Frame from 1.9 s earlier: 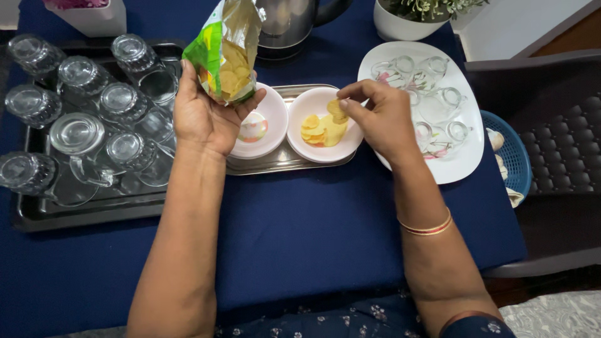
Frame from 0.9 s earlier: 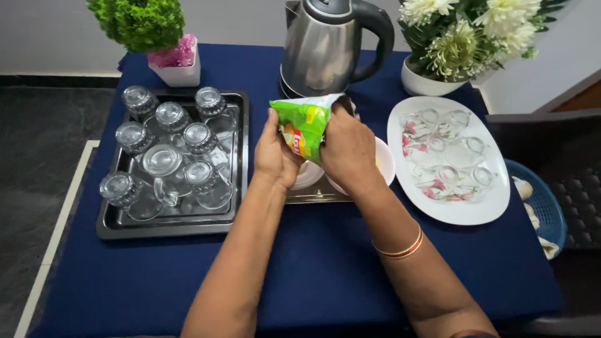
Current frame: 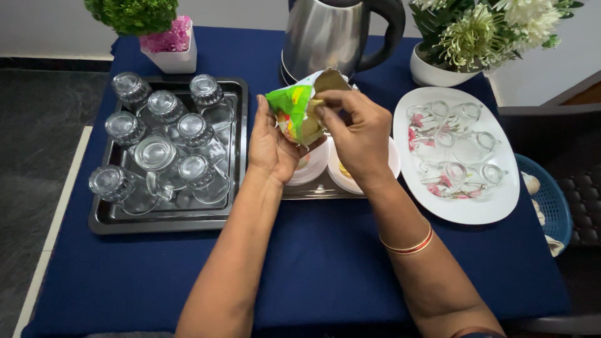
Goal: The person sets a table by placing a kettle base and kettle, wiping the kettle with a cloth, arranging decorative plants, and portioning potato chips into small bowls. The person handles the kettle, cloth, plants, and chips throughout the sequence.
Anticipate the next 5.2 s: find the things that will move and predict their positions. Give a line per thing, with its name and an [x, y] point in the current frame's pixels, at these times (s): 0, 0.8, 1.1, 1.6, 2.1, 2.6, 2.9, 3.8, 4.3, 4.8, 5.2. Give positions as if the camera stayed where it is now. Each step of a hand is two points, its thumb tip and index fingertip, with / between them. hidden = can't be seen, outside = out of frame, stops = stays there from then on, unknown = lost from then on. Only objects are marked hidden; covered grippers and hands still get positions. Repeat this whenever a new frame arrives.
green Lay's chip bag: [302, 109] [261, 78] [251, 79] [253, 83] [257, 84] [258, 85] [258, 85] [270, 89] [268, 86] [303, 90] [334, 64]
small stack of potato chips: [316, 108] [329, 108] [298, 143] [295, 146] [296, 146] [290, 153] stops
left hand: [258, 99]/[293, 95] [223, 92]/[254, 81] [212, 91]/[244, 79] [214, 93]/[247, 81] [217, 93]/[249, 82] [217, 93]/[248, 81] [217, 93]/[248, 81] [225, 92]/[257, 81] [226, 93]/[258, 83] [263, 98]/[285, 92] [285, 120]/[280, 113]
right hand: [321, 107]/[321, 95] [342, 103]/[342, 97] [308, 136]/[308, 131] [302, 140]/[305, 133] [306, 137]/[308, 135] [297, 152]/[295, 133] [291, 162]/[290, 140] [312, 129]/[310, 114] [292, 141]/[299, 110] [316, 113]/[319, 102] [363, 72]/[365, 64]

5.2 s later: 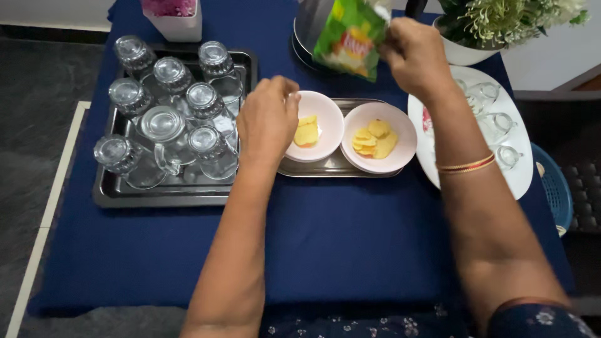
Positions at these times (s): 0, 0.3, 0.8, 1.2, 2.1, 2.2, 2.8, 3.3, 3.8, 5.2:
green Lay's chip bag: [352, 38] [366, 65] stops
small stack of potato chips: [306, 131] [306, 131] [309, 129] [325, 104] [298, 87] [300, 119] [315, 130] stops
left hand: [299, 96]/[292, 88] [297, 123]/[289, 121] [305, 127]/[293, 114] [311, 105]/[301, 99] [288, 83]/[285, 83] [294, 110]/[285, 105] [295, 110]/[283, 111] [348, 139]/[349, 121] [358, 143]/[356, 137] [320, 110]/[316, 103]
right hand: [383, 47]/[386, 38] [396, 68]/[391, 51] [358, 86]/[358, 65] [327, 114]/[332, 109] [335, 112]/[334, 102] [335, 114]/[333, 103] [342, 105]/[343, 98] [390, 124]/[390, 111] [380, 136]/[379, 124] [388, 123]/[386, 113]

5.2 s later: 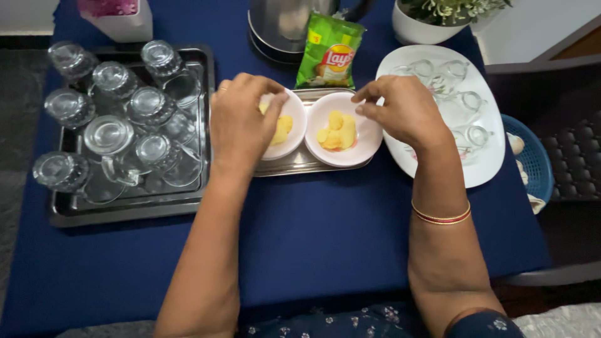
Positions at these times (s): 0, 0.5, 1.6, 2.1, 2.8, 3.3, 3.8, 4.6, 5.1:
green Lay's chip bag: [331, 52] [331, 52] [331, 52] [331, 52] [331, 52] [324, 13] [312, 78] [285, 120] [310, 113]
large oval potato chip: [347, 132] [343, 138] [365, 122] [344, 137] stops
left hand: [286, 102]/[280, 95] [335, 149]/[323, 133] [326, 126]/[328, 118] [316, 122]/[327, 113] [303, 98]/[301, 69] [267, 67]/[250, 40] [260, 64]/[281, 61] [230, 72]/[257, 73] [255, 72]/[287, 69]
right hand: [359, 110]/[357, 99] [349, 133]/[352, 116] [366, 111]/[363, 100] [361, 112]/[357, 103] [357, 55]/[365, 22] outside [370, 69]/[353, 68] [289, 140]/[298, 103] [307, 141]/[364, 90]

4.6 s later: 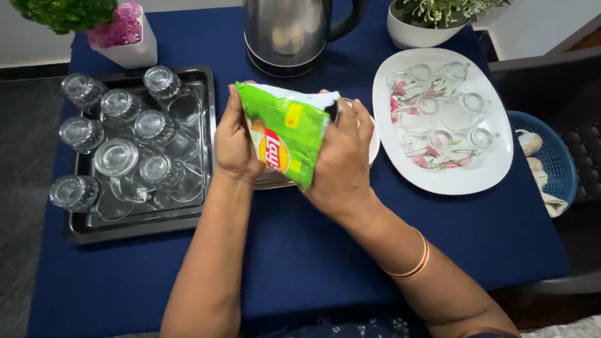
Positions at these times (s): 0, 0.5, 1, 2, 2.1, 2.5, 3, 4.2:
green Lay's chip bag: [285, 131] [308, 124] [290, 88] [261, 73] [279, 77] [317, 122] [319, 119] [263, 82]
pale yellow potato chip: hidden hidden [349, 78] [345, 135] stops
left hand: [229, 90]/[254, 89] [251, 89]/[282, 83] [243, 91]/[260, 79] [217, 85]/[236, 72] [231, 86]/[250, 75] [269, 94]/[289, 90] [268, 92]/[289, 87] [214, 82]/[236, 70]
right hand: [286, 151]/[291, 116] [307, 150]/[359, 99] [363, 83]/[369, 72] [362, 92]/[355, 81] [362, 88]/[357, 77] [309, 145]/[314, 113] [312, 141]/[316, 110] [344, 93]/[341, 86]

